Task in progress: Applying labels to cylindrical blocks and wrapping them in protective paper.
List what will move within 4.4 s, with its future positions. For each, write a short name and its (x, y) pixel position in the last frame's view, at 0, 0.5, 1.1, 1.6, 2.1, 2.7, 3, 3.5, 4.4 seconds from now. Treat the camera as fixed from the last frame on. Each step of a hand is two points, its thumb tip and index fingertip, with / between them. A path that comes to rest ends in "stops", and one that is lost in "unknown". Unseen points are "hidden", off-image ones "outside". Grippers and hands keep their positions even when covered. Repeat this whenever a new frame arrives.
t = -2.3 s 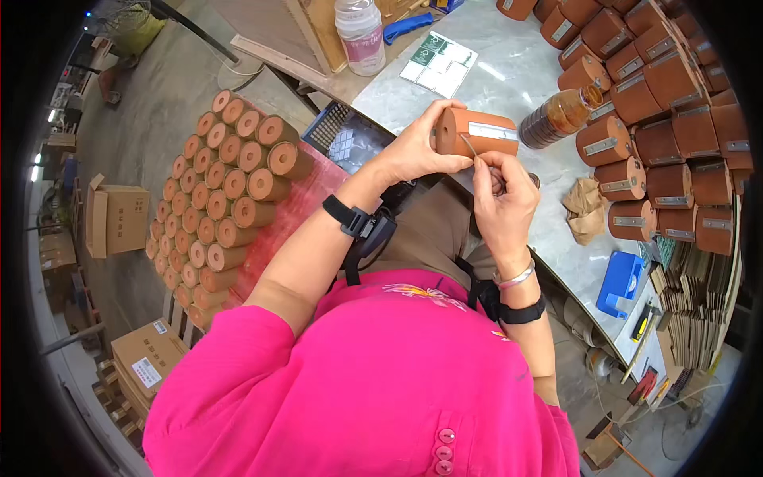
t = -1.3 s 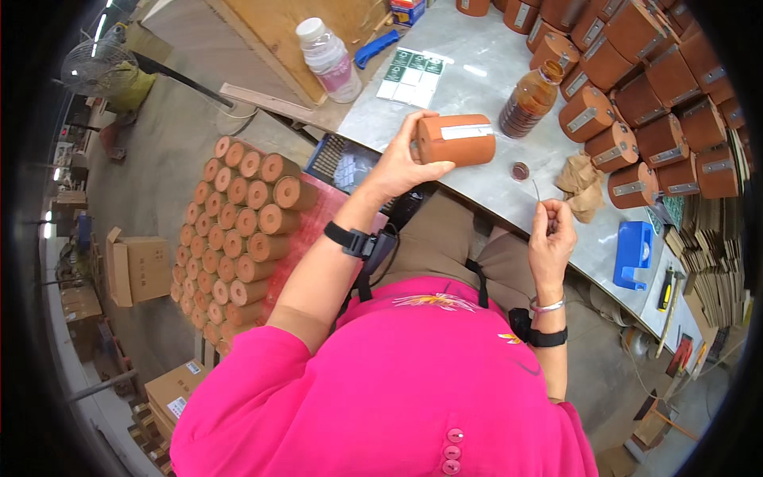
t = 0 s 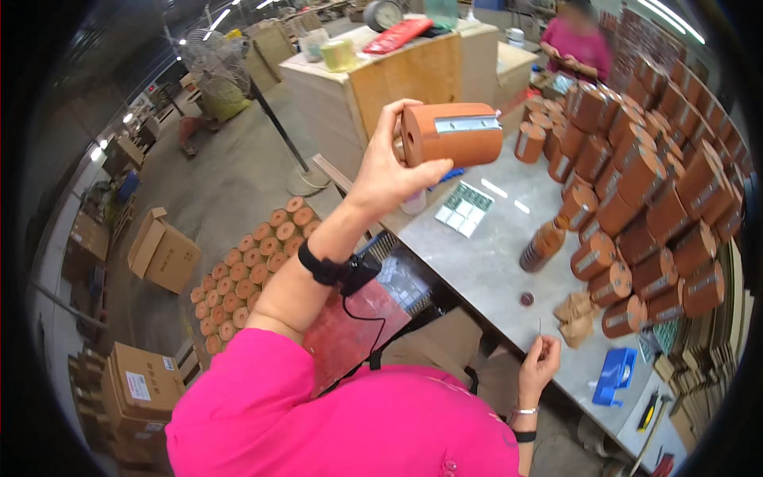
terracotta cylinder block with metal strips: (451, 135) (487, 173) stops
thin applicator stick: (540, 328) (536, 336) (537, 332) (584, 359) (580, 363) (563, 328) (545, 293) (302, 31) hidden
crumpled tan rag: (575, 318) (575, 318) (575, 318) (577, 328) (580, 344) (591, 334) stops
left hand: (454, 169)/(424, 109) (488, 180)/(481, 145) (506, 216)/(511, 196) (572, 335)/(580, 319) (580, 330)/(584, 332) (565, 346)/(574, 334) (536, 313)/(548, 316) (290, 23)/(294, 20) (328, 24)/(332, 21)
right hand: (541, 338)/(539, 343) (536, 347)/(535, 350) (537, 344)/(537, 346) (578, 368)/(575, 369) (575, 370)/(570, 374) (586, 362)/(583, 361) (548, 299)/(545, 299) (538, 333)/(549, 320) (534, 358)/(543, 349)

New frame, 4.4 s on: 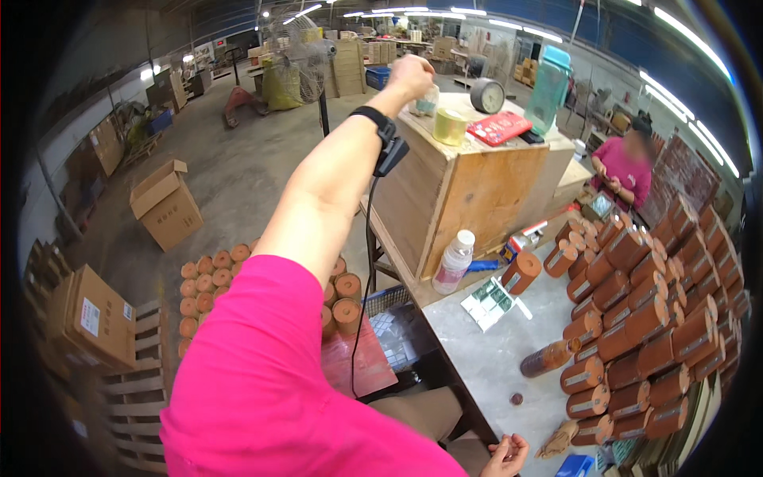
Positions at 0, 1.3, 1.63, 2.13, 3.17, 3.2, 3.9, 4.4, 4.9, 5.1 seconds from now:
plastic bottle of brown liquid: (548, 358) (547, 345) (504, 361) (418, 356) (425, 355) (425, 356) (428, 359) (429, 357) (433, 346) (434, 354)
small bottle cap: (516, 398) (520, 393) (533, 385) (451, 355) (429, 345) (430, 345) (428, 347) (432, 340) (435, 331) (439, 340)
left hand: (428, 74)/(432, 72) (538, 371)/(545, 341) (495, 386)/(503, 355) (413, 377)/(419, 347) (414, 370)/(420, 342) (414, 370)/(421, 342) (416, 374)/(423, 345) (418, 373)/(424, 345) (422, 366)/(428, 334) (422, 374)/(434, 343)
right hand: (505, 440)/(513, 434) (508, 395)/(524, 393) (522, 390)/(536, 381) (455, 364)/(462, 347) (443, 356)/(438, 340) (443, 357)/(439, 341) (435, 358)/(432, 342) (431, 349)/(440, 340) (438, 338)/(446, 326) (446, 349)/(448, 335)

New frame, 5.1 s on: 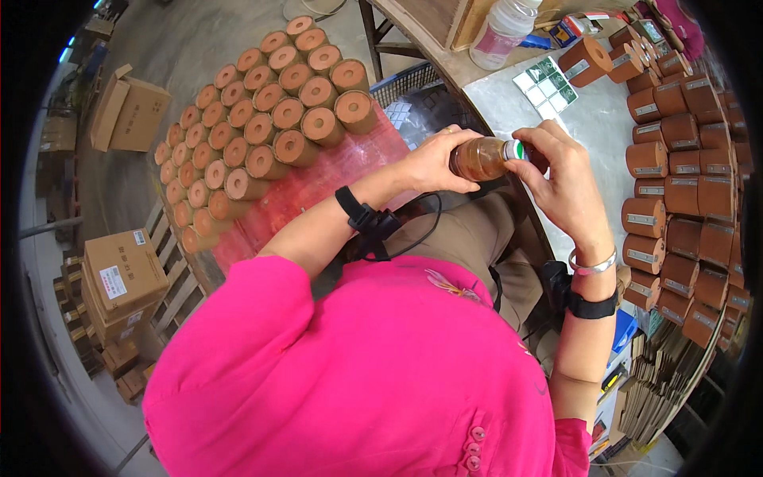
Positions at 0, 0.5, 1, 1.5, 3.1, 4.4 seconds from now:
crumpled tan rag: (622, 281) (622, 281) (622, 281) (622, 281) (622, 281) (598, 206)
plastic bottle of brown liquid: (482, 159) (474, 166) (465, 181) (452, 65) hidden hidden
small bottle cap: (515, 150) (517, 156) (534, 154) outside hidden hidden
left hand: (473, 189)/(485, 145) (469, 202)/(481, 172) (470, 231)/(482, 205) (512, 154)/(507, 106) unknown
right hand: (518, 161)/(519, 140) (502, 153)/(530, 161) (512, 149)/(532, 171) (604, 210)/(587, 209) (626, 306)/(617, 262) (630, 315)/(621, 258)

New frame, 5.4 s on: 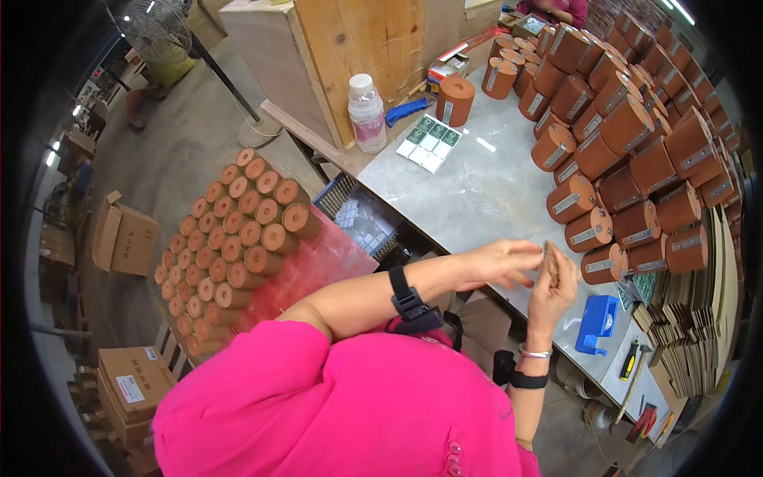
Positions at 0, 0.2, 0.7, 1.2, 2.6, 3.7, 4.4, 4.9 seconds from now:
terracotta cylinder block with metal strips: (553, 148) (553, 148) (553, 148) (554, 147) (511, 232) (512, 230) (496, 212) (504, 219)
crumpled tan rag: (551, 262) (572, 294) (558, 300) (552, 300) (517, 271) (526, 272) (477, 247) (491, 260)
left hand: (530, 242)/(539, 247) (469, 173)/(455, 147) (473, 113)/(435, 80) (546, 170)/(536, 119) (501, 257)/(512, 208) (512, 251)/(509, 194) (474, 176)/(505, 199) (497, 179)/(523, 209)
right hand: (548, 263)/(551, 248) (565, 286)/(574, 273) (548, 302)/(574, 288) (546, 299)/(568, 288) (510, 266)/(535, 229) (520, 271)/(540, 243) (486, 274)/(483, 251) (504, 282)/(504, 258)

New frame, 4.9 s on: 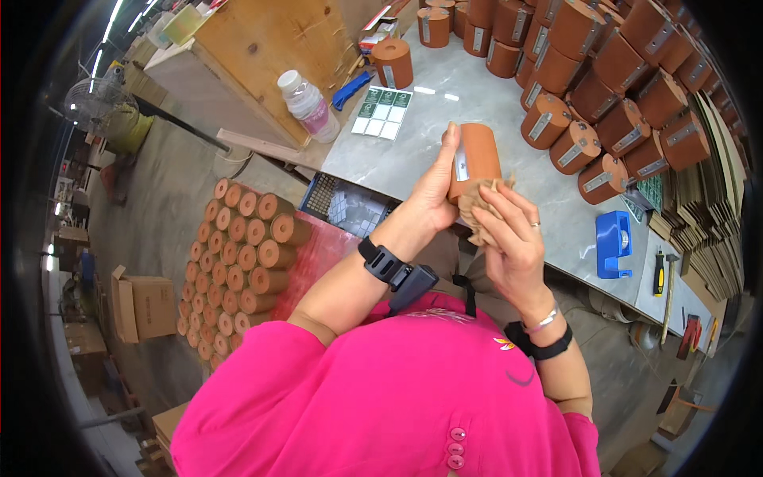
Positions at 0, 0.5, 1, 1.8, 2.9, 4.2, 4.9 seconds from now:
terracotta cylinder block with metal strips: (475, 161) (483, 212) (485, 197) (471, 187) (473, 191) (465, 192) (462, 199)
crumpled tan rag: (480, 207) (490, 175) (493, 210) (559, 217) (460, 231) (447, 268) (449, 255)
left hand: (453, 123)/(495, 145) (470, 153)/(503, 170) (465, 152)/(492, 167) (443, 153)/(477, 167) (447, 165)/(481, 174) (442, 163)/(479, 173) (426, 156)/(488, 175)
right hand: (495, 227)/(484, 202) (491, 186)/(483, 166) (489, 228)/(481, 204) (564, 222)/(576, 200) (471, 242)/(470, 229) (465, 266)/(470, 256) (461, 266)/(462, 251)

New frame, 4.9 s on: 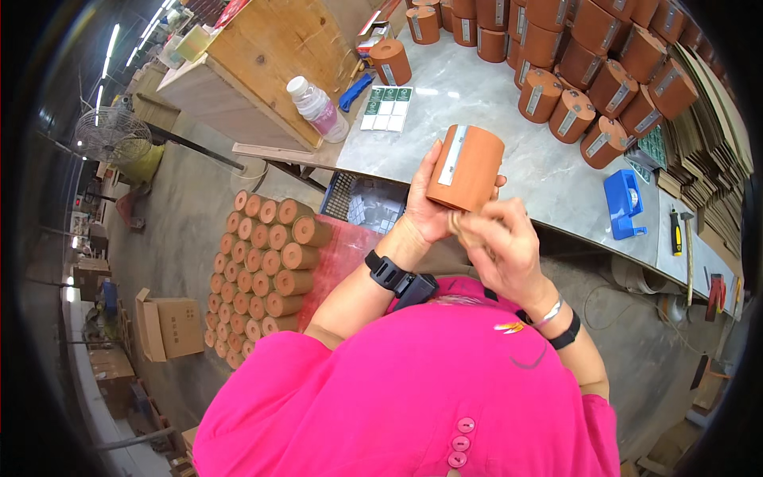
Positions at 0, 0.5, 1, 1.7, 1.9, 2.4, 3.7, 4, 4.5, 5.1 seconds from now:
terracotta cylinder block with metal strips: (466, 168) (486, 134) (498, 153) (455, 129) stops
crumpled tan rag: (463, 225) (575, 186) stops
green and white label sheet: (386, 109) (386, 109) (402, 104) (464, 107) (469, 122) (444, 127) (421, 169) (420, 174) (416, 175) (416, 124)
left hand: (429, 137)/(490, 150) (499, 153)/(493, 122) (416, 137)/(395, 119) (472, 158)/(462, 118) (470, 169)/(469, 131) (440, 142)/(443, 135) (429, 165)/(425, 147) (430, 167)/(424, 141) (421, 170)/(421, 138) (401, 137)/(393, 121)
right hand: (476, 235)/(473, 217) (508, 188)/(538, 136) (500, 181)/(519, 148) (509, 132)/(500, 120) (507, 132)/(498, 138) (483, 130)/(474, 139) (446, 163)/(441, 147) (446, 164)/(444, 150) (443, 162)/(441, 156) (498, 98)/(497, 105)

